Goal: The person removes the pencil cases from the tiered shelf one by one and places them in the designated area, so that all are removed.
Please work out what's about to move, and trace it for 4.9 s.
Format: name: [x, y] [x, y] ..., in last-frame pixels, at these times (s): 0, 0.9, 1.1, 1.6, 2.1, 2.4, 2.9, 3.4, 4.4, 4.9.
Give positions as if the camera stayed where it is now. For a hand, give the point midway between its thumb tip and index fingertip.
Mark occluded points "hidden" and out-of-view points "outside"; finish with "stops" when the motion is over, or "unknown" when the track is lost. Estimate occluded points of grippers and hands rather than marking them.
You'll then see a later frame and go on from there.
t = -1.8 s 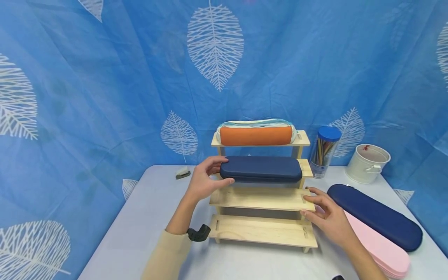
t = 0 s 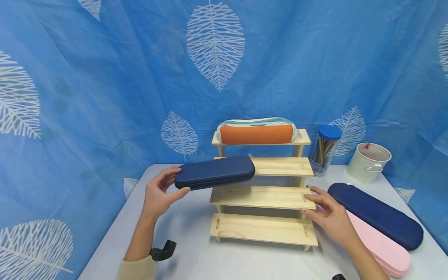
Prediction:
navy blue hard pencil case: [215, 172] hidden [183, 184] [179, 183] [182, 184] [185, 185] [186, 189] [187, 191] [188, 191] [193, 188]
left hand: [185, 179] [156, 182] [153, 182] [153, 187] [160, 192] [163, 193] [165, 195] [167, 198] [167, 198] [167, 188]

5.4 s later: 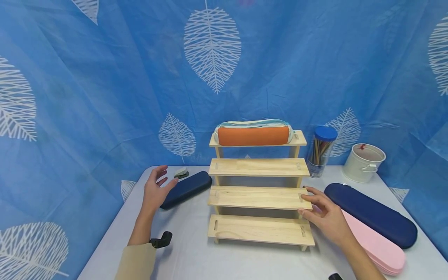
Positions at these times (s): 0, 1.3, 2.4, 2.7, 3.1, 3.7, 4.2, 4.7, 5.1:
orange and white fabric pencil case: [253, 133] [253, 133] [253, 133] [254, 133] [253, 133] [251, 134] [245, 134] [242, 135] [237, 138]
left hand: [172, 173] [204, 141] [224, 131] [227, 131] [227, 133] [224, 136] [217, 138] [212, 140] [207, 144]

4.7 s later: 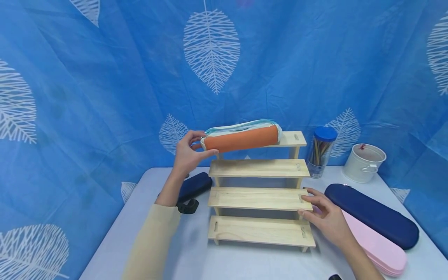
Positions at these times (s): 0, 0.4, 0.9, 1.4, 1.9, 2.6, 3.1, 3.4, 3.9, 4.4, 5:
orange and white fabric pencil case: [242, 136] [237, 139] [229, 143] [220, 147] [208, 152] [194, 160] [189, 164] [184, 169] [177, 179] [172, 190] [166, 197]
left hand: [211, 141] [207, 145] [199, 149] [189, 155] [175, 161] [162, 173] [156, 178] [149, 185] [146, 196] [142, 209] [139, 217]

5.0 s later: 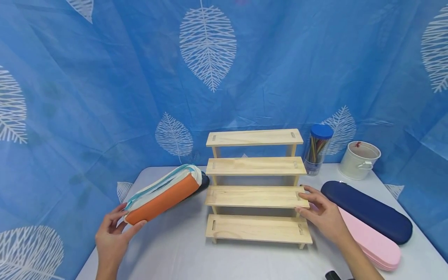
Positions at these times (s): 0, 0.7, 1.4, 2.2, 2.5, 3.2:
orange and white fabric pencil case: [163, 195] [172, 206] [177, 212] [181, 217] stops
left hand: [136, 216] [147, 224] [154, 230] [159, 237] [161, 237] [160, 216]

